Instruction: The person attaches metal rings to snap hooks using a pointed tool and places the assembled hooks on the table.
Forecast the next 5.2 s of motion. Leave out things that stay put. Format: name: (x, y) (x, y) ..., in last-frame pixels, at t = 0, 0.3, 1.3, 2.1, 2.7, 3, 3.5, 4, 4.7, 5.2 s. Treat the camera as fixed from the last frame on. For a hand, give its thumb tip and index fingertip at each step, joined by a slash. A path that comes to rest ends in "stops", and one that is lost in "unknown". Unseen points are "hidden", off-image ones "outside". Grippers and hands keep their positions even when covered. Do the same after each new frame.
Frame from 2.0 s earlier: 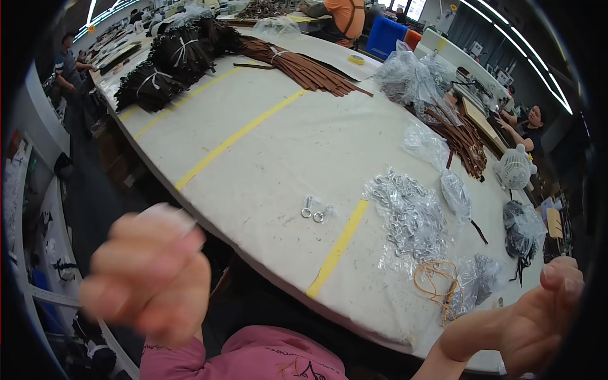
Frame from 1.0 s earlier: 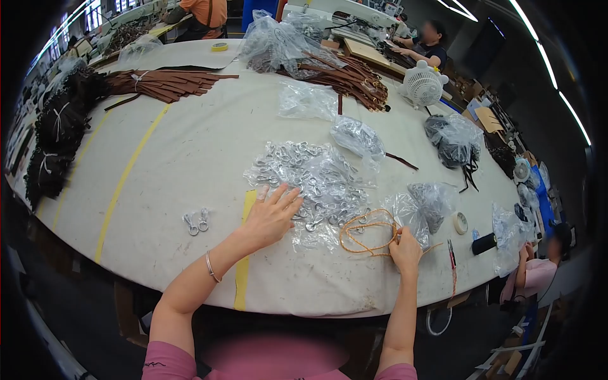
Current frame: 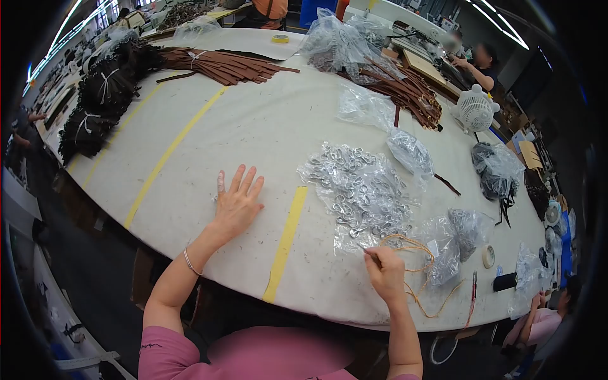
awl with orange cord: (376, 257) (350, 252) (464, 270) (381, 290) (353, 288) (342, 287) (247, 213) (240, 196) (248, 204) (398, 257)
clear plastic bag with white label: (439, 251) (439, 251) (451, 246) (270, 214) (243, 175) (233, 159) (229, 163) (227, 177) (221, 177) (219, 183)
pair of wrapped snap hooks: (235, 208) (235, 208) (235, 208) (235, 208) (235, 208) (235, 208) (224, 202) (231, 212) (214, 168) (214, 168)
left hand: (263, 205)/(263, 181) (316, 226)/(318, 218) (352, 235)/(356, 221) (252, 221)/(256, 199) unknown
right hand: (369, 255)/(371, 251) (351, 248)/(353, 247) (462, 264)/(462, 268) (370, 285)/(364, 281) unknown

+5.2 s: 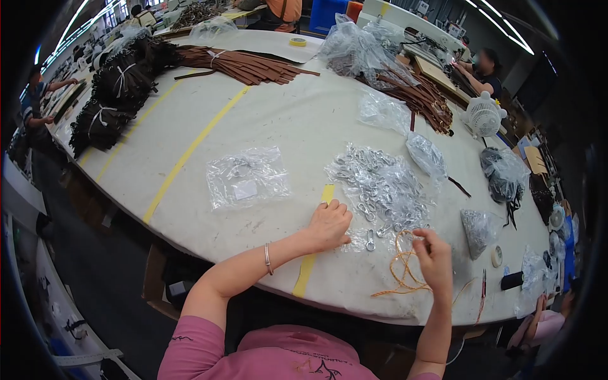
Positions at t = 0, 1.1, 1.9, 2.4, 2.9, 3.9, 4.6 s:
awl with orange cord: (427, 246) (367, 215) (371, 219) (341, 225) (368, 229) (389, 219) (383, 224)
silver snap hook: (371, 241) (355, 227) (337, 242) (329, 235) (358, 248) (360, 219) (355, 219)
small clear plastic sleeve: (355, 242) (353, 223) (348, 221) (308, 172) (320, 189) (333, 204) (338, 210)
left hand: (345, 232)/(343, 225) (355, 224)/(356, 225) (343, 222)/(341, 225) (307, 173)/(311, 174) (325, 189)/(329, 193) (338, 202)/(341, 208) (344, 210)/(350, 210)
right hand: (421, 241)/(421, 232) (357, 219)/(358, 220) (355, 220)/(354, 216) (336, 233)/(331, 222) (356, 236)/(356, 230) (370, 215)/(373, 214) (362, 218)/(371, 221)

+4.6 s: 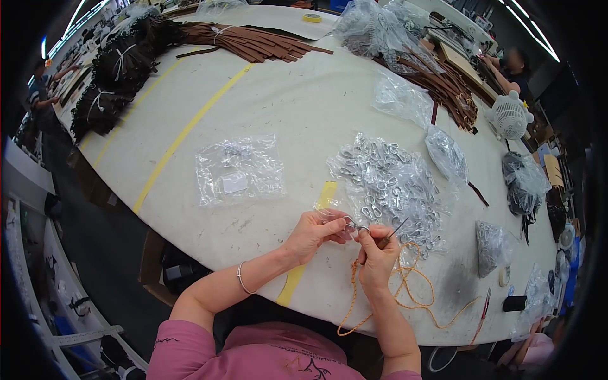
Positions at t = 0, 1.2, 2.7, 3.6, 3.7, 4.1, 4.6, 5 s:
awl with orange cord: (385, 241) (371, 238) (359, 250) (355, 243) (356, 246) (360, 245) (357, 244) (376, 233)
silver snap hook: (355, 226) (349, 232) (340, 244) (338, 241) (344, 239) (338, 244) (336, 243) (311, 216)
small clear plastic sleeve: (334, 218) (345, 235) (342, 240) (341, 237) (345, 236) (340, 241) (341, 235) (312, 213)
left hand: (341, 220)/(349, 219) (343, 233)/(342, 233) (342, 235)/(345, 239) (343, 234)/(344, 237) (343, 236)/(345, 239) (340, 233)/(338, 242) (346, 233)/(341, 238) (312, 221)/(300, 213)
right hand: (362, 231)/(371, 235) (351, 232)/(353, 233) (350, 242)/(349, 233) (356, 243)/(350, 222) (354, 245)/(347, 224) (356, 247)/(346, 230) (354, 242)/(348, 223) (373, 235)/(380, 230)

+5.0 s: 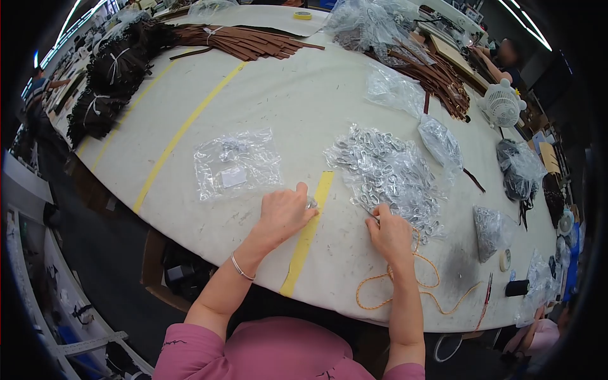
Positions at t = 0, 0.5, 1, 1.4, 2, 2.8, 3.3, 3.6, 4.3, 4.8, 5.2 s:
awl with orange cord: (375, 219) (380, 217) (384, 224) (387, 222) (382, 222) (388, 260) (384, 266) (385, 269) (378, 258) (373, 255) (380, 245)
silver snap hook: (376, 208) (352, 222) (357, 228) (364, 237) (337, 248) (358, 247) (355, 251) (357, 252) (356, 242) stops
small clear plastic sleeve: hidden (347, 210) (348, 213) (341, 208) (338, 207) (320, 237) (332, 240) (336, 238) (347, 237) (344, 227) (358, 230)
left hand: (311, 209)/(299, 202) (352, 213)/(356, 218) (348, 215)/(348, 221) (346, 225)/(345, 214) (341, 204)/(343, 208) (319, 217)/(325, 223) (327, 220)/(333, 220) (327, 221)/(333, 220) (345, 236)/(350, 228) (350, 242)/(358, 237) (351, 245)/(355, 245)
right hand: (372, 221)/(378, 216) (369, 216)/(368, 222) (369, 221)/(365, 229) (375, 223)/(371, 223) (363, 224)/(364, 213) (361, 259)/(368, 257) (360, 260)/(368, 261) (361, 260)/(368, 263) (357, 248)/(365, 252) (358, 247)/(363, 254) (357, 243)/(365, 227)

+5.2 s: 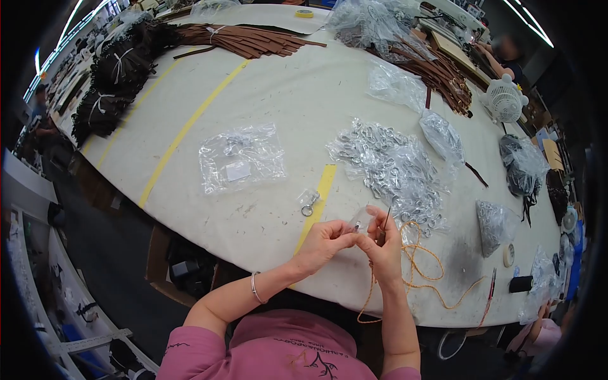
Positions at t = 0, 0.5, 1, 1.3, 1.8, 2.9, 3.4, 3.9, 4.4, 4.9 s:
awl with orange cord: (382, 236) (373, 240) (364, 248) (365, 247) (362, 235) (365, 225) (366, 245) (349, 259) (394, 247) (392, 250)
silver snap hook: (356, 229) (345, 232) (349, 236) (345, 242) (327, 223) (279, 189) stops
silver snap hook: hidden hidden hidden hidden hidden (348, 221) (355, 240) (355, 245) (365, 238) (367, 233)
small clear plastic sleeve: (360, 220) (346, 229) (349, 233) (346, 237) (327, 220) (278, 184) stops
small clear plastic sleeve: hidden hidden hidden hidden hidden (355, 204) (361, 197) (335, 202) (341, 214) (343, 215)
left hand: (354, 235)/(357, 236) (350, 235)/(348, 241) (347, 240)/(346, 236) (346, 244)/(348, 247) (331, 225)/(324, 232) (342, 210)/(341, 212) (359, 195)/(349, 191) (337, 201)/(335, 200) (337, 209)/(339, 209) (337, 208)/(339, 208)
right hand: (359, 233)/(367, 217) (364, 240)/(354, 226) (358, 246)/(350, 223) (359, 244)/(348, 226) (359, 232)/(356, 216) (348, 232)/(350, 222) (363, 245)/(357, 233) (352, 260)/(353, 252) (372, 242)/(374, 239) (372, 241)/(375, 240)

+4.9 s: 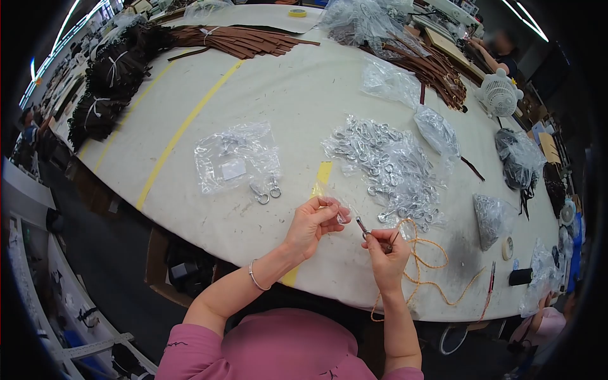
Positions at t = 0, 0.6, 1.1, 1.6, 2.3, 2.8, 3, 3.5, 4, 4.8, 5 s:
awl with orange cord: (389, 245) (381, 251) (377, 253) (385, 237) (379, 228) (366, 244) (374, 245) (370, 242) (360, 239) (383, 224) (382, 218)
silver snap hook: (364, 229) (361, 227) (359, 231) (358, 225) (350, 220) (348, 234) (344, 231) (356, 234) (345, 239) (286, 198) (286, 198)
small clear plastic sleeve: (339, 211) (339, 215) (341, 218) (349, 215) (354, 214) (352, 233) (347, 229) (358, 232) (349, 229) (291, 192) (291, 192)
left hand: (334, 204)/(335, 205) (332, 205)/(335, 208) (333, 204)/(338, 211) (350, 222)/(351, 221) (350, 223)/(353, 229) (346, 230)/(348, 238) (346, 230)/(345, 236) (348, 234)/(351, 241) (350, 232)/(349, 243) (354, 224)/(352, 221) (351, 218)/(348, 213)
right hand: (370, 237)/(373, 235) (366, 239)/(371, 239) (364, 239)/(369, 241) (362, 230)/(362, 224) (361, 224)/(361, 215) (358, 237)/(355, 221) (370, 232)/(354, 225) (364, 239)/(353, 221) (361, 238)/(356, 217) (375, 224)/(377, 223) (381, 220)/(386, 218)

